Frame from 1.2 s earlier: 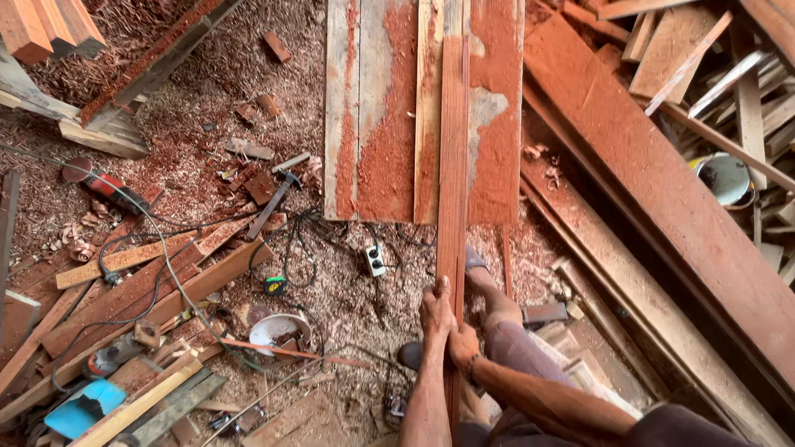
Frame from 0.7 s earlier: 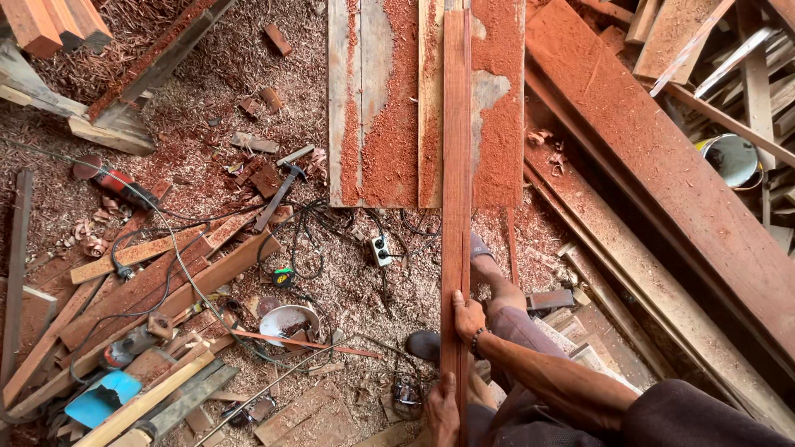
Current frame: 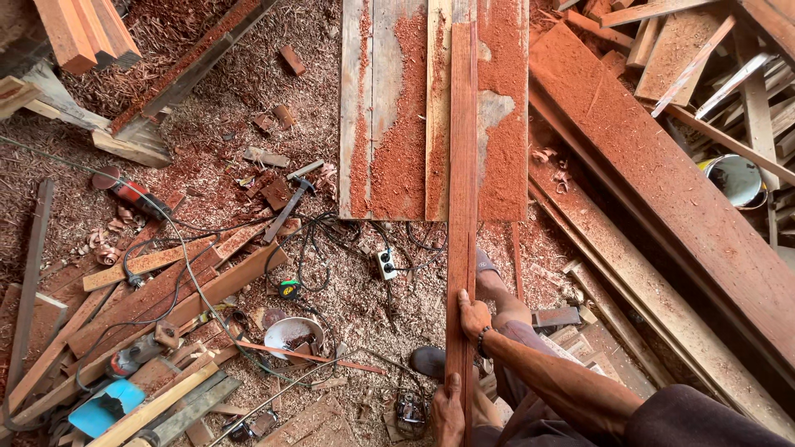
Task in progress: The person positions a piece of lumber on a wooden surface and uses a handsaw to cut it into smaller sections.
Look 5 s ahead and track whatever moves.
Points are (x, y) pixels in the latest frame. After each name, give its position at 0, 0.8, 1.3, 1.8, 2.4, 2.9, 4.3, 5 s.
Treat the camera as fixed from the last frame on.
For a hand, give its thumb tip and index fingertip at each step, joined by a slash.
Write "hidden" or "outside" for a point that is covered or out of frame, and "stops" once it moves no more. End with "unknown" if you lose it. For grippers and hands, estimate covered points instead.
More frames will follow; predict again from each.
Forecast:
long reddish wooden plank: (462, 238) (461, 225) (461, 220) (461, 211) (463, 198) (462, 186) (465, 147) (465, 60)
left hand: (453, 374)/(457, 389) (453, 358)/(459, 380) (454, 348)/(461, 369) (454, 337)/(459, 360) (455, 316)/(461, 342) (457, 296)/(460, 323) (462, 239)/(459, 266) (458, 160)/(459, 185)
right hand: (462, 288)/(461, 314) (461, 273)/(464, 296) (461, 263)/(468, 284) (461, 251)/(470, 274) (463, 229)/(467, 253) (463, 210)/(468, 236) (467, 253)/(462, 275) (460, 178)/(464, 206)

